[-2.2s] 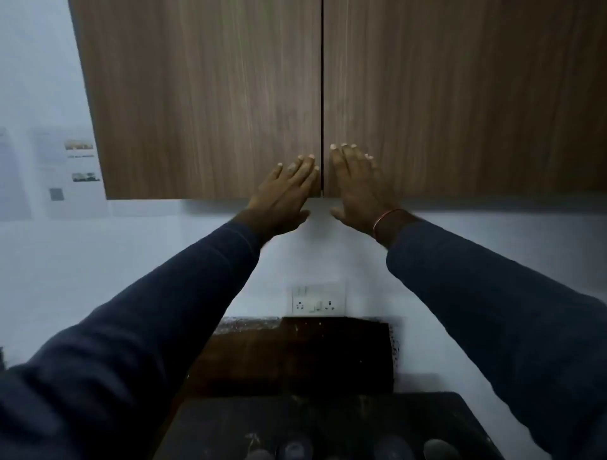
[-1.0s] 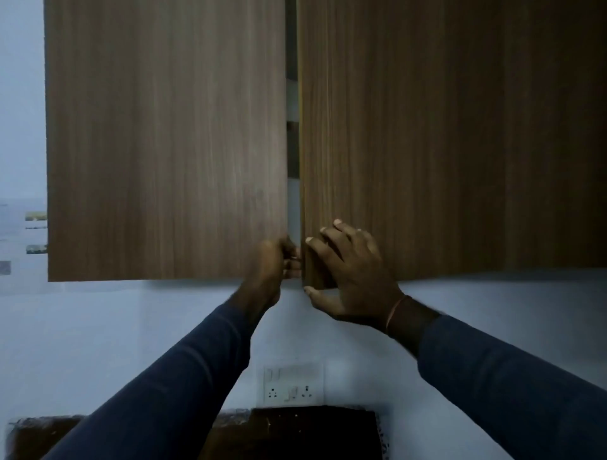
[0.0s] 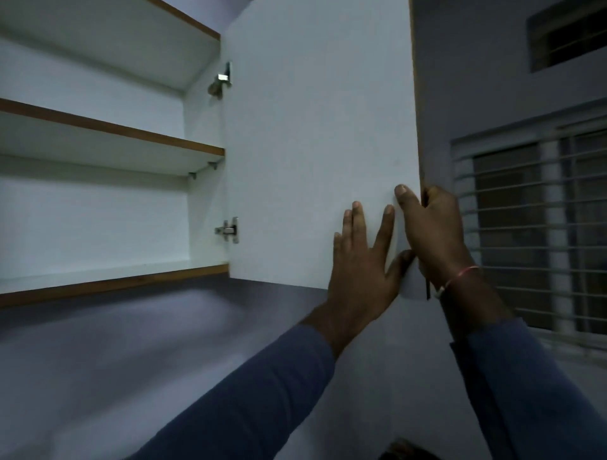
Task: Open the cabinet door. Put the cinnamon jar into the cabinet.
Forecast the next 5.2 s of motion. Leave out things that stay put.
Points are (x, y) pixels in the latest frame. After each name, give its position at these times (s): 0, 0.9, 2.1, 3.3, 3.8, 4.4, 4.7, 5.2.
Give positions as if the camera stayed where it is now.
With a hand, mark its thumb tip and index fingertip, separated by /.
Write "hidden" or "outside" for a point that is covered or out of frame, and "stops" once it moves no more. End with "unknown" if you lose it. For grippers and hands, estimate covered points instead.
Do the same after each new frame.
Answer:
wooden cabinet door, right-hinged: (322, 147) (314, 170) hidden hidden hidden hidden hidden hidden
left hand: (399, 249)/(381, 209) (202, 265)/(190, 270) outside unknown
right hand: (402, 181)/(400, 188) (201, 231)/(213, 263) outside unknown

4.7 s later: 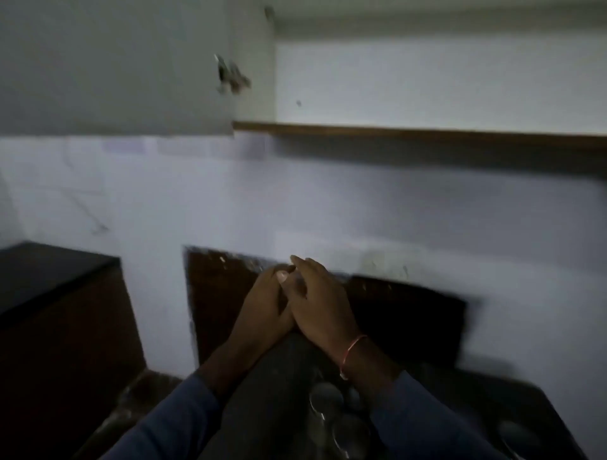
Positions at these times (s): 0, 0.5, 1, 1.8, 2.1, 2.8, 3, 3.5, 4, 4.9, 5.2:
glass cinnamon jar with silver lid: hidden hidden outside outside outside (447, 457) (441, 451) (417, 418) (360, 247) (302, 82) (292, 90)
left hand: (299, 292)/(301, 268) outside/(373, 447) outside outside outside (445, 455)/(453, 455) outside/(434, 428) (414, 418)/(404, 393) (341, 250)/(339, 221) (285, 94)/(281, 116) (276, 85)/(280, 107)
right hand: (282, 271)/(290, 252) outside/(418, 451) outside outside outside (484, 435)/(468, 406) (472, 443)/(449, 428) (443, 400)/(414, 397) (378, 226)/(378, 206) (299, 68)/(309, 60) (289, 80)/(300, 72)

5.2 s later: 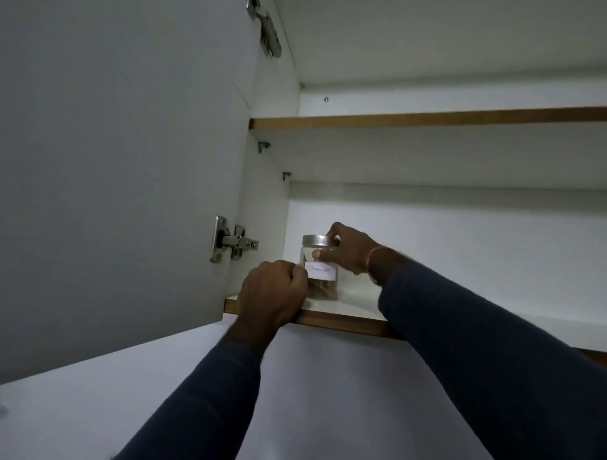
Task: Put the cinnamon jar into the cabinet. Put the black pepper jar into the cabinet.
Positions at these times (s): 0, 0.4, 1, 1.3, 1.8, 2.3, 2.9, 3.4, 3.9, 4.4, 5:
glass cinnamon jar with silver lid: (320, 267) (299, 260) (295, 261) stops
left hand: (299, 262)/(300, 286) (294, 266)/(293, 288) (300, 280)/(291, 288) (296, 278)/(287, 282) (300, 275)/(294, 280) (362, 335)/(377, 320) unknown
right hand: (313, 252)/(326, 243) (295, 256)/(306, 242) (298, 252)/(305, 246) (299, 253)/(303, 246) (300, 245)/(314, 226) (379, 361)/(375, 372) unknown

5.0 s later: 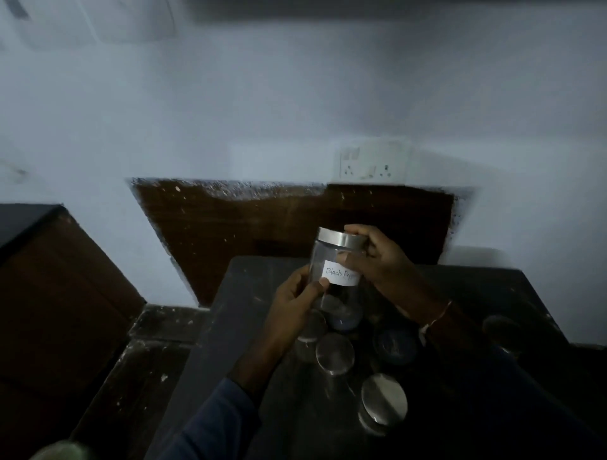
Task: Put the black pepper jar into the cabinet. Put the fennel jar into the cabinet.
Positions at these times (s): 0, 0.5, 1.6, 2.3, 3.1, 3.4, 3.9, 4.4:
glass black pepper jar with silver lid: (337, 268) outside outside outside stops
glass fennel jar with silver lid: (382, 404) (382, 404) (382, 404) (382, 404) (382, 404) (379, 403) (363, 379) (369, 366)
left hand: (325, 278)/(325, 267) outside outside outside (364, 411)/(368, 396) (363, 414)/(366, 383) (327, 366)/(350, 375) (352, 367)/(361, 372)
right hand: (339, 255)/(345, 226) outside outside outside (371, 427)/(387, 377) (364, 422)/(381, 367) (381, 361)/(377, 349) (372, 347)/(371, 333)

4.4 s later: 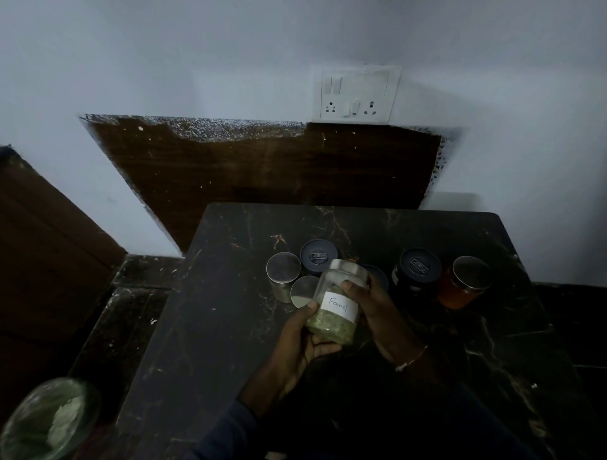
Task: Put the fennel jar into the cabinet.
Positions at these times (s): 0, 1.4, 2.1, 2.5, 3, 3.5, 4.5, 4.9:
glass fennel jar with silver lid: (339, 302) outside outside outside stops
left hand: (322, 303)/(331, 308) outside outside outside outside outside outside outside
right hand: (342, 285)/(342, 272) outside outside outside outside outside outside (246, 94)/(255, 91)

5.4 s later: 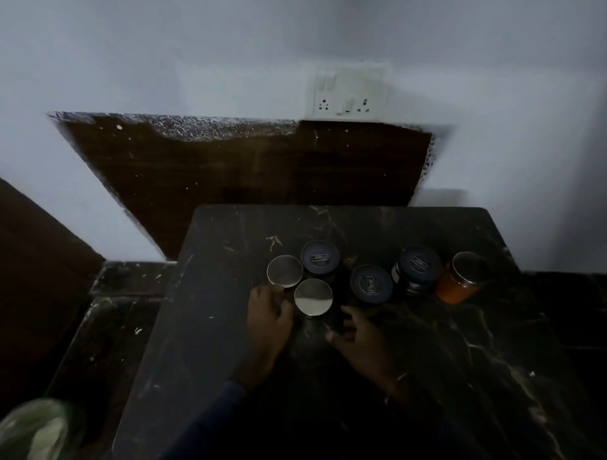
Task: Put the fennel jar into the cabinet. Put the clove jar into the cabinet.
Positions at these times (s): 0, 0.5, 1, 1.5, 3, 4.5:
glass clove jar with silver lid: (313, 304) (321, 305) (327, 311) (329, 311) outside outside
left hand: (287, 302)/(285, 294) (291, 325)/(300, 314) (315, 319)/(316, 317) (318, 313)/(314, 307) outside outside
right hand: (326, 336)/(339, 307) (311, 316)/(321, 285) (334, 294)/(332, 285) (330, 288)/(331, 285) outside outside

